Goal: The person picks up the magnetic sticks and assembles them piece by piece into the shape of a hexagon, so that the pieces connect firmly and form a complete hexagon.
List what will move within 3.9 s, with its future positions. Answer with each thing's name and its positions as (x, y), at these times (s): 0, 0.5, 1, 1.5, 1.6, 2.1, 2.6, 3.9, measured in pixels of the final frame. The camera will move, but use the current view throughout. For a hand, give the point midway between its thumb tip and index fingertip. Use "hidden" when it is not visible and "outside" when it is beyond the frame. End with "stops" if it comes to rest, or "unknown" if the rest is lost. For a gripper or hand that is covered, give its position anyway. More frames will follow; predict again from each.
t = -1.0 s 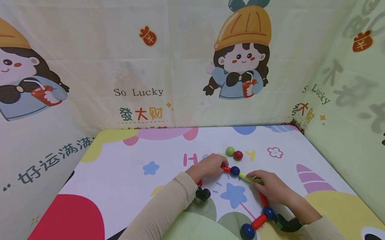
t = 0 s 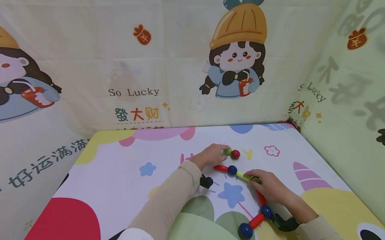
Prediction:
green magnetic ball: (227, 152) (214, 154) (211, 156) (211, 158) (211, 158) (213, 160) (215, 160) (217, 162)
left hand: (228, 154) (217, 153) (213, 157) (213, 159) (213, 160) (214, 161) (217, 162) (219, 164)

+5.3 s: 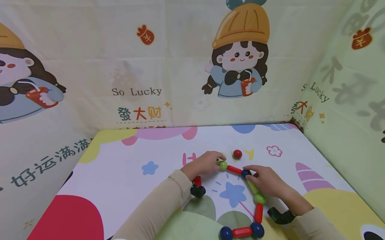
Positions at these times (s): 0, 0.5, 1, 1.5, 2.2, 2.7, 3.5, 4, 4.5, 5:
magnetic stick and ball chain: (259, 199) (262, 202) (263, 203) (263, 203) (263, 203) (263, 203) (264, 205) (265, 205) (268, 208) (268, 211)
red magnetic stick: (235, 170) (237, 171) (238, 172) (238, 172) (238, 172) (238, 172) (240, 173) (241, 173) (245, 174) (247, 175)
green magnetic ball: (223, 165) (225, 167) (226, 167) (226, 167) (226, 167) (226, 167) (229, 168) (229, 168) (233, 169) (235, 169)
red magnetic stick: (195, 178) (195, 178) (195, 178) (195, 177) (208, 163) (216, 164) (218, 166) (218, 166) (221, 166) (224, 165)
left hand: (224, 166) (213, 166) (194, 177) (191, 179) (206, 165) (214, 165) (215, 168) (215, 167) (216, 166) (228, 155)
right hand: (246, 176) (248, 178) (249, 179) (249, 179) (249, 179) (249, 179) (252, 179) (252, 179) (256, 182) (257, 184)

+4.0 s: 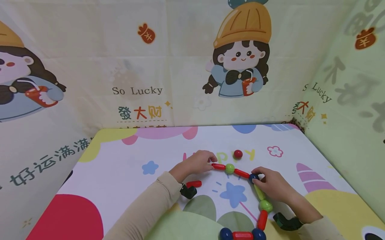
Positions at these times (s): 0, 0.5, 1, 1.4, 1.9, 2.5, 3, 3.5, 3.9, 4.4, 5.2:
magnetic stick and ball chain: (265, 206) (268, 209) (269, 212) stops
red magnetic ball: (238, 155) (238, 155) (238, 155) (238, 154) (222, 154) (205, 154) (200, 157) (202, 161) (204, 163) (208, 164) (211, 165)
left hand: (215, 167) (216, 166) (228, 155) (240, 156) (228, 154) (210, 156) (202, 158) (203, 165) (206, 166) (211, 167) (214, 170)

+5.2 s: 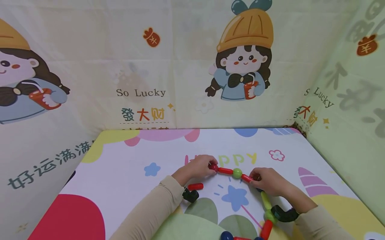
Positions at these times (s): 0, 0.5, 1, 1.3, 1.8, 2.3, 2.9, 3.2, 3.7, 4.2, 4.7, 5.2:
magnetic stick and ball chain: (270, 216) (271, 216) (271, 216) (272, 219) (273, 220) (273, 221) (273, 220) (273, 220) (269, 212) (267, 205) stops
red magnetic stick: (196, 187) (196, 187) (196, 187) (196, 187) (196, 187) (198, 187) (208, 176) (210, 174) (208, 174) (207, 176) (209, 181) (210, 181)
left hand: (217, 172) (216, 174) (214, 173) (215, 173) (207, 176) (199, 192) (209, 180) (210, 178) (210, 176) (209, 176) (210, 184) (211, 186)
right hand: (250, 184) (255, 186) (257, 187) (259, 189) (260, 191) (261, 191) (261, 191) (261, 190) (256, 183) (253, 179) stops

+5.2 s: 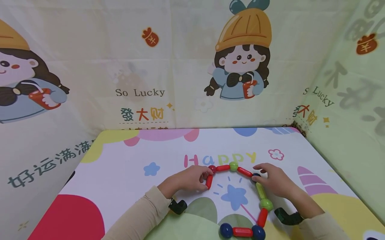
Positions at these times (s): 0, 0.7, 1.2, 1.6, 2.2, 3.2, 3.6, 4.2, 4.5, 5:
magnetic stick and ball chain: (266, 205) (266, 204) (262, 220) (267, 201) (267, 203) (266, 200) (266, 200) (266, 199) (257, 185) (243, 162)
red magnetic stick: (245, 172) (244, 172) (244, 172) (245, 173) (245, 173) (244, 173) (245, 173) (243, 173) (232, 164) (215, 158)
green magnetic ball: (233, 167) (234, 167) (234, 167) (233, 168) (233, 168) (233, 169) (233, 169) (232, 168) (221, 163) (207, 164)
red magnetic stick: (223, 168) (223, 168) (223, 169) (222, 172) (222, 172) (222, 173) (222, 173) (221, 173) (213, 170) (207, 174)
red magnetic ball: (212, 169) (212, 168) (211, 168) hidden hidden hidden hidden hidden (204, 175) (204, 184)
red magnetic stick: (209, 180) (209, 181) (211, 181) (212, 186) (213, 188) (214, 188) (215, 188) (215, 189) (212, 188) (218, 191)
left hand: (210, 185) (216, 172) (216, 173) (216, 177) (216, 178) (216, 178) (216, 179) (215, 179) (209, 178) (207, 189)
right hand: (254, 177) (247, 185) (236, 203) (235, 222) (236, 231) (229, 216) (228, 213) (231, 215) (232, 207) (244, 189)

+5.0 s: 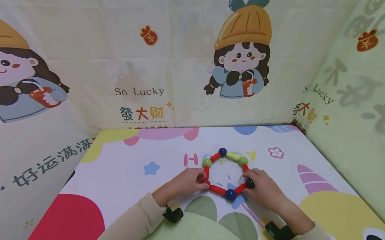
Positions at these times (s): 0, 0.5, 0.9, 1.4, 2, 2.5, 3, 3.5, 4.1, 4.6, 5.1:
magnetic stick and ball chain: (243, 161) (237, 158) stops
red magnetic stick: (215, 157) (213, 166) stops
green magnetic ball: (207, 163) (210, 176) (211, 177) (215, 178) (216, 178) (216, 178) (216, 178) (216, 178) (214, 177) (213, 176) (211, 174)
red magnetic stick: (206, 173) (215, 186) (217, 189) (223, 190) (223, 190) (222, 190) (222, 190) (223, 190) (221, 190) (221, 189) (219, 186)
red magnetic ball: (204, 183) (222, 201) (224, 202) (232, 202) (231, 203) (229, 203) (229, 203) (231, 203) (229, 202) (229, 201) (227, 197)
red magnetic stick: (218, 190) (236, 200) (238, 201) (244, 199) (244, 201) (243, 201) (243, 201) (244, 200) (243, 200) (242, 200) (241, 196)
left hand: (207, 188) (221, 205) (214, 183) (219, 181) (220, 182) (219, 181) (218, 180) (218, 180) (216, 181) (217, 180) (215, 177)
right hand: (244, 187) (253, 177) (254, 175) (255, 172) (254, 173) (250, 175) (250, 174) (250, 173) (254, 174) stops

